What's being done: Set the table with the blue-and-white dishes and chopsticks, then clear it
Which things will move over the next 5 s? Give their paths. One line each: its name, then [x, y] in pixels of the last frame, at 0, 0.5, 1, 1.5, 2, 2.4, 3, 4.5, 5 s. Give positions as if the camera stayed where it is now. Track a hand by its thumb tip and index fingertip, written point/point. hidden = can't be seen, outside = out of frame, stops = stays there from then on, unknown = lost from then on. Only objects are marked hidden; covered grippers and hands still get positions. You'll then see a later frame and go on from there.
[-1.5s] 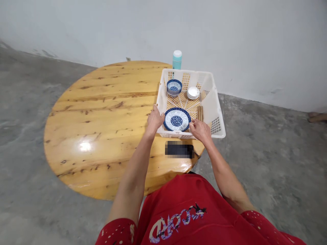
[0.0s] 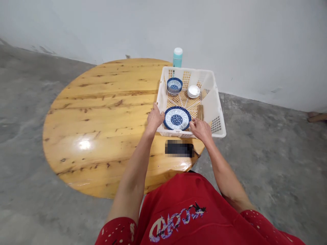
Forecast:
left hand: [162, 113]/[156, 105] [161, 113]/[156, 105] [160, 113]/[156, 105] [160, 114]/[155, 105] [161, 114]/[156, 105] [161, 114]/[156, 112] stops

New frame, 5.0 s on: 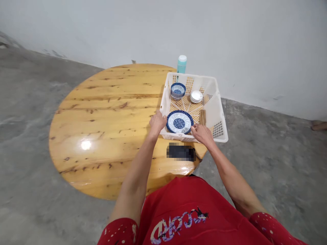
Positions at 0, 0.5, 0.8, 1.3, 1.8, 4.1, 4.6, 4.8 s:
right hand: [193, 127]/[194, 130] [192, 127]/[194, 131] [193, 127]/[194, 130] [192, 128]/[194, 131] [192, 127]/[194, 131] [191, 124]/[191, 125] [188, 123]/[187, 122] [188, 124]/[188, 122]

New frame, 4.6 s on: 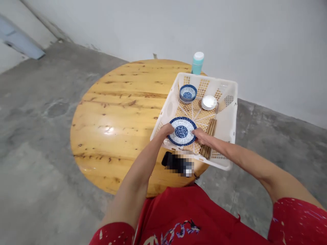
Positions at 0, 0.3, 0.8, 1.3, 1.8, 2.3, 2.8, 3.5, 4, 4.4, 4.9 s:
stack of blue-and-white plates: [182, 131] [182, 132] [192, 122] [177, 148] [133, 227] [98, 242] [100, 196] [111, 151] [123, 117] [129, 108] [130, 107]
right hand: [191, 133]/[191, 132] [191, 134]/[192, 132] [201, 125]/[203, 125] unknown

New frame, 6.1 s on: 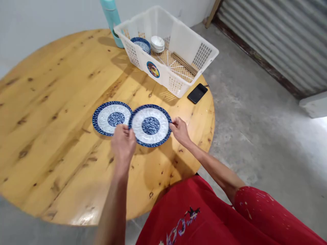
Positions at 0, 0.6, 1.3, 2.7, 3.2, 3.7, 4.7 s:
single blue-and-white plate: [150, 125] [178, 140] [176, 143] [174, 143] stops
left hand: [131, 131]/[128, 130] [164, 140]/[164, 140] [162, 143]/[161, 144] unknown
right hand: [170, 124]/[172, 126] [194, 142]/[194, 142] [193, 147]/[193, 147] [190, 146]/[190, 147] [190, 146]/[189, 147] [195, 144]/[194, 146] [211, 163]/[207, 163]

